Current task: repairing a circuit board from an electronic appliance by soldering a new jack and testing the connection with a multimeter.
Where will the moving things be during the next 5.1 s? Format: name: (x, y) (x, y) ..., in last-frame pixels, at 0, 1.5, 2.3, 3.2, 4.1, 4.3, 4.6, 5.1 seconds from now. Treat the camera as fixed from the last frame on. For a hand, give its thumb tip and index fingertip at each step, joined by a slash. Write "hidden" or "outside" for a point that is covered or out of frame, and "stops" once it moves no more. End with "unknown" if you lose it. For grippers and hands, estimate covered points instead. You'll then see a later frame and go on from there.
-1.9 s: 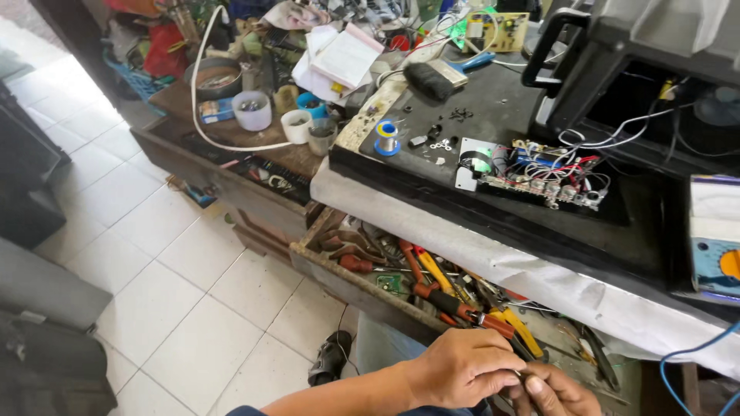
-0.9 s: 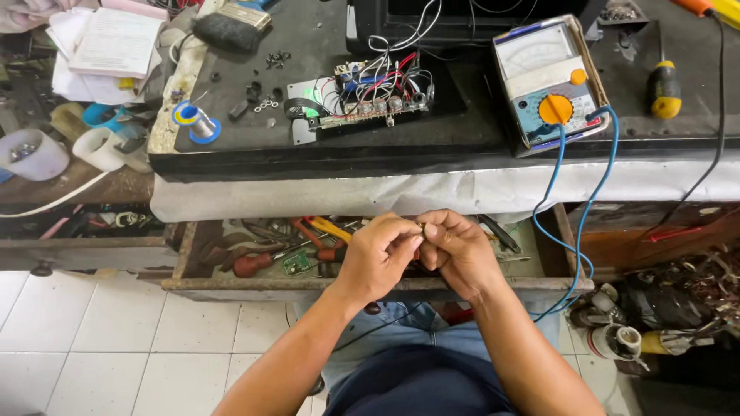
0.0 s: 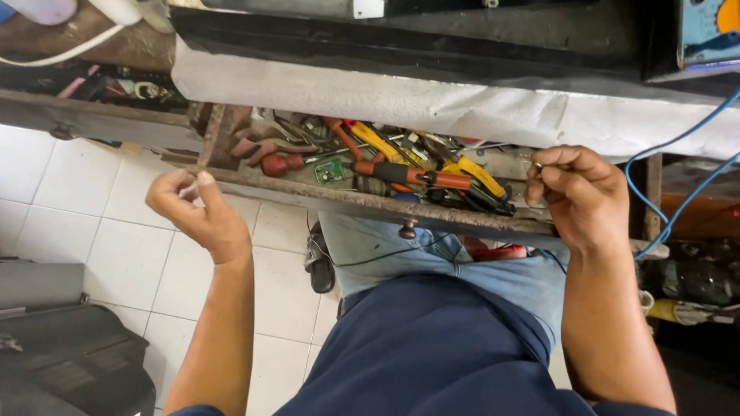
thin black cable: (387, 254) (342, 258) (368, 251) (433, 219) (476, 170) stops
left hand: (203, 182)/(188, 179) (310, 248)/(301, 235) (291, 221)/(290, 232) (479, 180)/(482, 170) (478, 168)/(476, 165) (478, 172)/(476, 167) (481, 176)/(477, 171) (475, 175)/(479, 174)
right hand: (544, 174)/(540, 159) (416, 285)/(414, 280) (485, 280)/(487, 280) (481, 204)/(466, 204) (487, 178)/(489, 146) (488, 182)/(487, 160) (484, 176)/(481, 171) (481, 179)/(479, 178)

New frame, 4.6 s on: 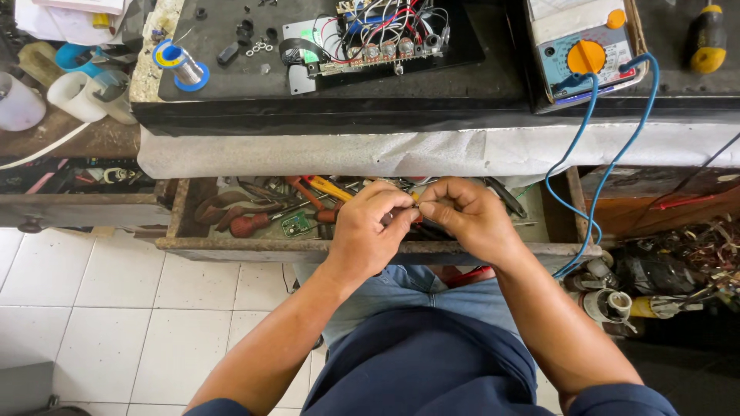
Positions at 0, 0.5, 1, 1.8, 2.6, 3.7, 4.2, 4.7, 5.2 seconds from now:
thin black cable: (416, 205) (414, 206) (412, 210) (408, 213) (411, 213) (406, 218) (401, 214) (406, 205) (410, 203)
left hand: (417, 208)/(412, 205) (411, 208)/(413, 206) (407, 213)/(402, 219) (398, 219)/(395, 219) (405, 219)/(401, 221) (396, 222)/(396, 221) (390, 222)/(393, 221) (396, 204)/(399, 204) (405, 194)/(401, 207)
right hand: (423, 207)/(421, 204) (421, 210)/(421, 209) (417, 214)/(418, 211) (418, 213)/(416, 218) (420, 214)/(417, 218) (412, 220)/(408, 214) (403, 216)/(403, 215) (413, 204)/(408, 204) (416, 202)/(414, 199)

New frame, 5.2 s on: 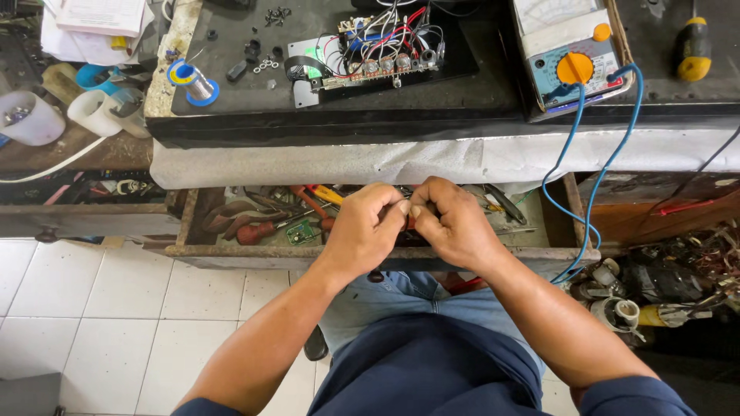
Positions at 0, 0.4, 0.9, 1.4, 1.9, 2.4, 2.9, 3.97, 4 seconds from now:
thin black cable: (409, 210) (399, 204) (413, 212) (418, 213) (416, 220) (410, 218) (406, 218) (393, 210) (392, 210)
left hand: (405, 201)/(401, 214) (380, 181)/(389, 186) (411, 206)/(417, 205) (412, 209)/(415, 213) (413, 216)/(412, 224) (410, 211)/(413, 206) (402, 217)/(398, 216) (380, 208)/(381, 210) (377, 207)/(378, 210)
right hand: (415, 210)/(414, 207) (426, 189)/(422, 189) (423, 216)/(422, 213) (434, 213)/(431, 209) (420, 222)/(414, 214) (415, 222)/(410, 214) (415, 226)/(409, 217) (406, 197)/(403, 199) (407, 195)/(405, 198)

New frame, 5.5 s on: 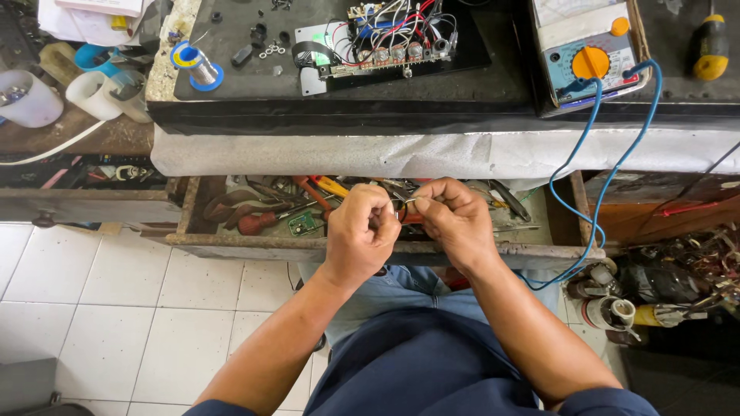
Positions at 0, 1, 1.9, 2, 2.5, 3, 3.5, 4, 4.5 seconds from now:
thin black cable: (402, 205) (412, 199) (415, 203) (415, 204) (409, 209) (415, 204) (414, 208) (412, 211) (415, 215)
left hand: (384, 203)/(385, 214) (408, 192)/(399, 191) (413, 207)/(412, 204) (413, 207)/(412, 206) (399, 195)/(404, 204) (405, 204)/(407, 206) (409, 208)/(406, 200) (410, 205)/(411, 196) (417, 221)/(417, 213)
right hand: (419, 200)/(418, 197) (415, 201)/(418, 198) (419, 200)/(420, 200) (420, 201)/(421, 203) (414, 212)/(418, 215) (425, 204)/(423, 192) (420, 207)/(420, 199) (413, 210)/(417, 206) (414, 220)/(415, 210)

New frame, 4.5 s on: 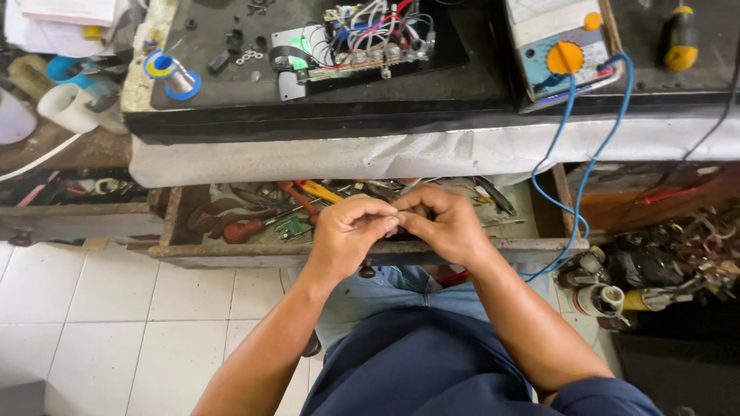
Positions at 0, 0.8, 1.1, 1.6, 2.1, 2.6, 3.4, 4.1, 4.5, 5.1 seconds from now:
thin black cable: (397, 215) (375, 217) (355, 228) (321, 245) (266, 253) (263, 255) (199, 278) (220, 276) stops
yellow-handled pliers: hidden (420, 205) (420, 205) (420, 205) (411, 201) (443, 183) (443, 191) (442, 197) hidden hidden
wooden-handled brush: hidden hidden hidden hidden hidden (344, 181) (344, 181) (344, 181) (316, 182) (239, 224)
left hand: (399, 221)/(398, 213) (370, 204)/(375, 207) (354, 190)/(356, 196) (323, 180)/(322, 181) (249, 189)/(248, 184) (247, 201)/(245, 198) (131, 218)/(133, 220) (178, 214)/(177, 215) stops
right hand: (397, 220)/(397, 210) (552, 142)/(533, 132) (617, 22)/(612, 20) (467, 180)/(469, 177) (410, 226)/(406, 187) (469, 188)/(482, 186) (381, 204)/(371, 184) (396, 174)/(402, 168) (347, 190)/(356, 188) (327, 180)/(332, 167)

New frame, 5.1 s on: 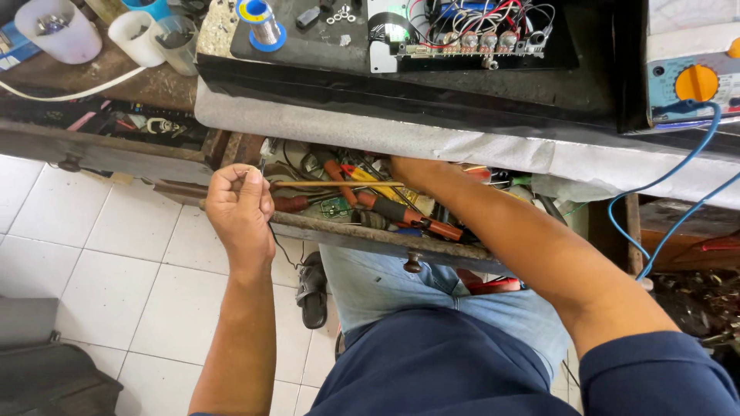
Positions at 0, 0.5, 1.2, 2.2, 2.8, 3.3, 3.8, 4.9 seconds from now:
thin black cable: (277, 243) (276, 247) (281, 254) (419, 168) (455, 172) (448, 161) (450, 166) (450, 184)
orange-handled wire cutters: hidden hidden (472, 200) (443, 166) (456, 170) (488, 186) (458, 197) (488, 209)
left hand: (252, 170)/(251, 170) (253, 171)/(252, 169) (260, 174)/(258, 174) (410, 164)/(411, 160) (447, 166)/(446, 163) (442, 169)/(441, 165) (442, 173)/(444, 171) (444, 186)/(447, 180)
right hand: (384, 163)/(391, 151) (390, 187)/(407, 181) (465, 206)/(474, 197) (499, 187)/(490, 167) (446, 207)/(448, 188) (462, 208)/(472, 193) (453, 218)/(459, 184) (488, 218)/(496, 187)

